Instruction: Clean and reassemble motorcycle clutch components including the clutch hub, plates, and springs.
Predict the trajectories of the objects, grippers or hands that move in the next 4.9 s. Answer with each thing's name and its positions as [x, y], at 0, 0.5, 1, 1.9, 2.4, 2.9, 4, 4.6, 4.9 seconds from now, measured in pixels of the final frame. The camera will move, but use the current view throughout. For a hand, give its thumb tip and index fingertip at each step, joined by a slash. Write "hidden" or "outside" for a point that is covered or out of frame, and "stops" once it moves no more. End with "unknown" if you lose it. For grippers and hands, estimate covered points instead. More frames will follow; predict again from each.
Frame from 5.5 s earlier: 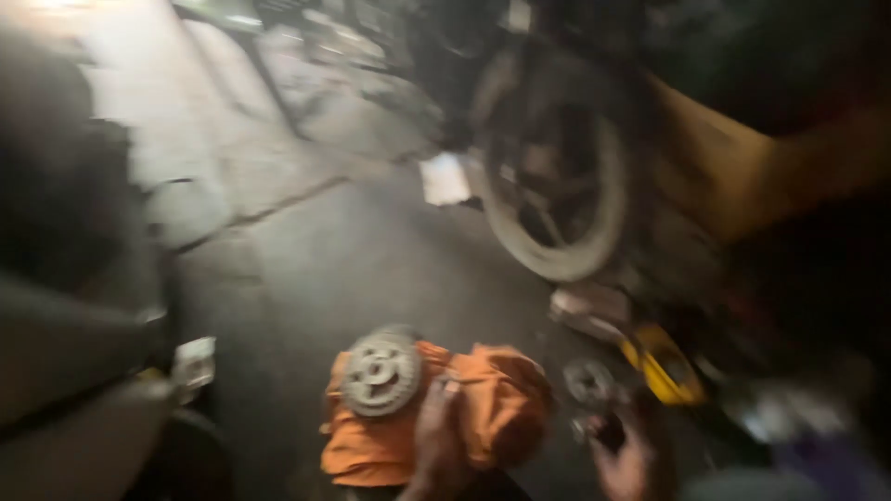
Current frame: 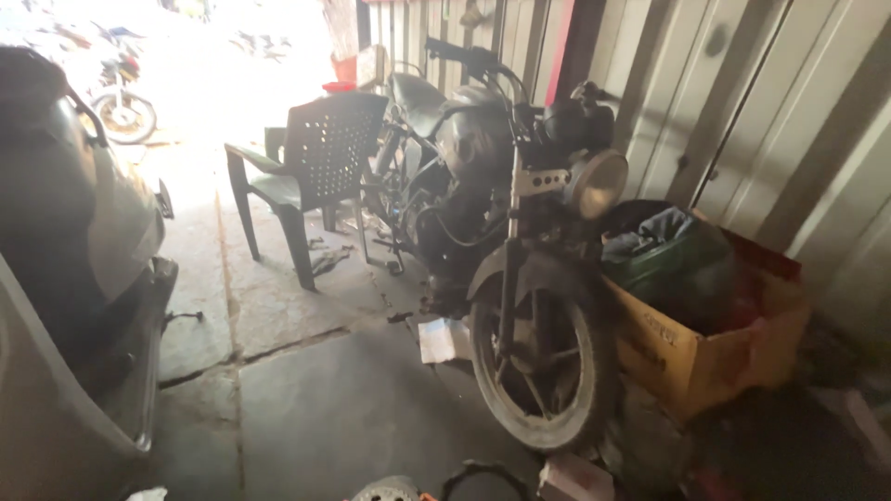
dark tabbed clutch friction ring: hidden hidden outside outside outside outside [349, 467] outside outside

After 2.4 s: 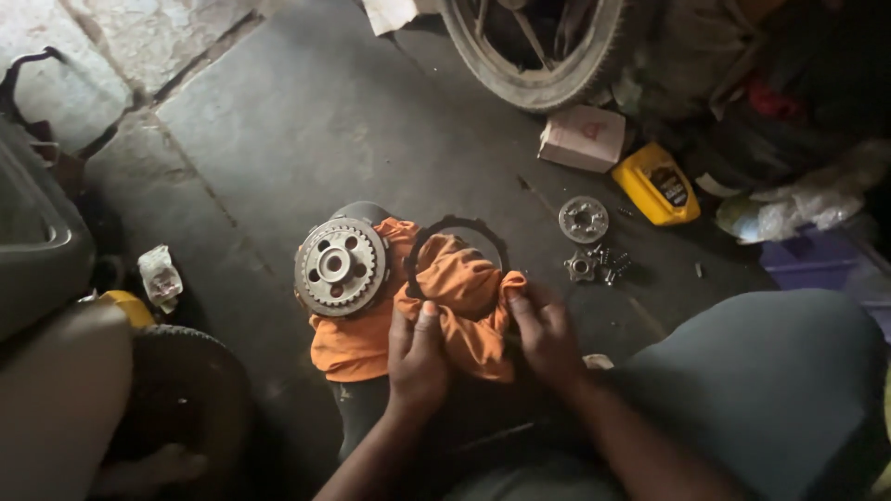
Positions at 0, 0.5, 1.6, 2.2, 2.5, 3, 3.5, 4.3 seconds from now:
dark tabbed clutch friction ring: [458, 267] [455, 263] [273, 237] [427, 274] [425, 286] [444, 306] [446, 320] [461, 344]
orange cloth: [432, 309] [434, 298] [433, 298] [431, 278] [443, 295] [452, 286] stops
left hand: [432, 304]/[439, 276] [418, 306]/[431, 274] [232, 297]/[261, 286] [369, 283]/[397, 297] [367, 279]/[394, 292] [398, 284]/[421, 299] [419, 296]/[435, 312] [442, 292]/[464, 313]
right hand: [513, 297]/[505, 290] [557, 305]/[554, 297] [539, 322]/[517, 308] [475, 296]/[477, 254] [478, 308]/[471, 299] [482, 301]/[473, 287] [480, 312]/[472, 299] [498, 285]/[483, 286]

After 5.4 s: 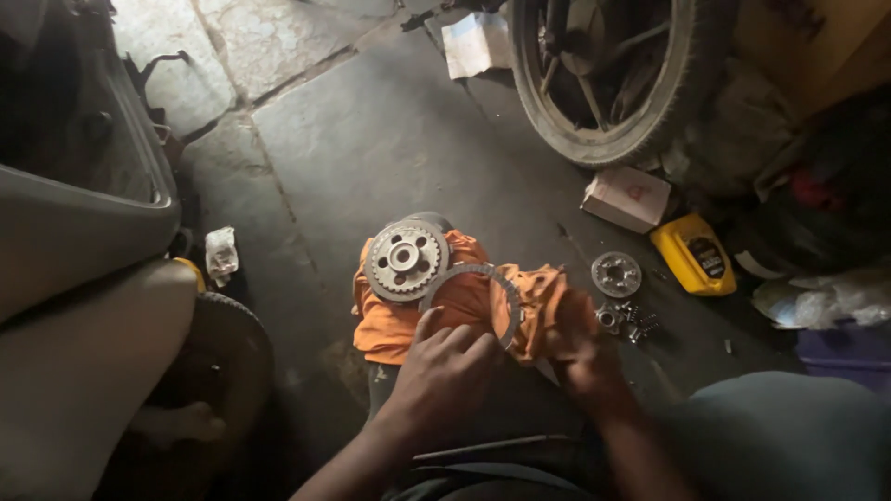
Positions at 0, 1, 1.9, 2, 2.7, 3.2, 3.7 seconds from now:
dark tabbed clutch friction ring: [469, 312] [483, 327] [489, 312] [491, 313] [508, 385] [503, 390] hidden
orange cloth: [471, 301] [478, 305] [469, 304] [472, 304] [499, 300] [462, 302] [469, 304]
left hand: [496, 359]/[490, 353] [486, 385]/[500, 366] [442, 336]/[464, 334] [437, 334]/[459, 332] [456, 334]/[478, 352] [478, 334]/[490, 381] [496, 334]/[509, 380]
right hand: [534, 323]/[541, 299] [580, 289]/[564, 291] [543, 314]/[544, 298] [549, 317]/[545, 296] [609, 298]/[599, 277] [497, 365]/[498, 319] [521, 351]/[523, 331]

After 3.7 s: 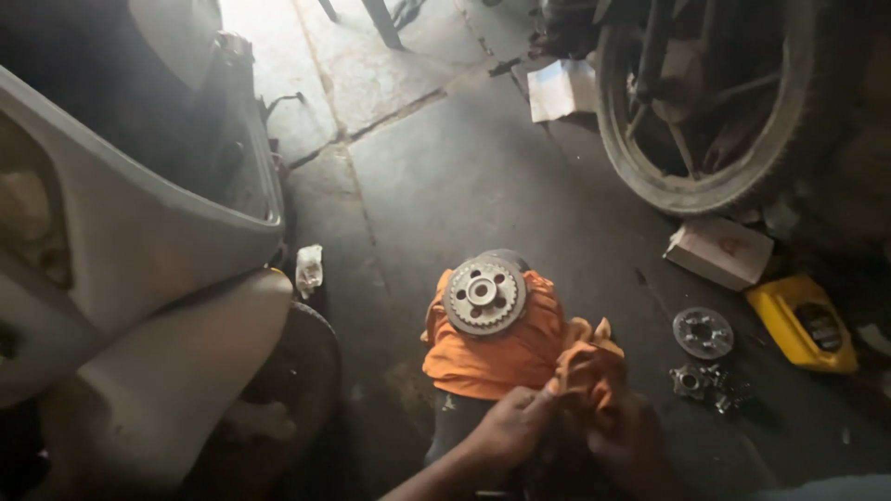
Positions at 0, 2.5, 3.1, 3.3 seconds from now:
dark tabbed clutch friction ring: hidden [548, 383] [546, 373] [575, 391]
left hand: [552, 387]/[561, 437] [514, 363]/[522, 381] [515, 364]/[522, 369] [537, 385]/[541, 384]

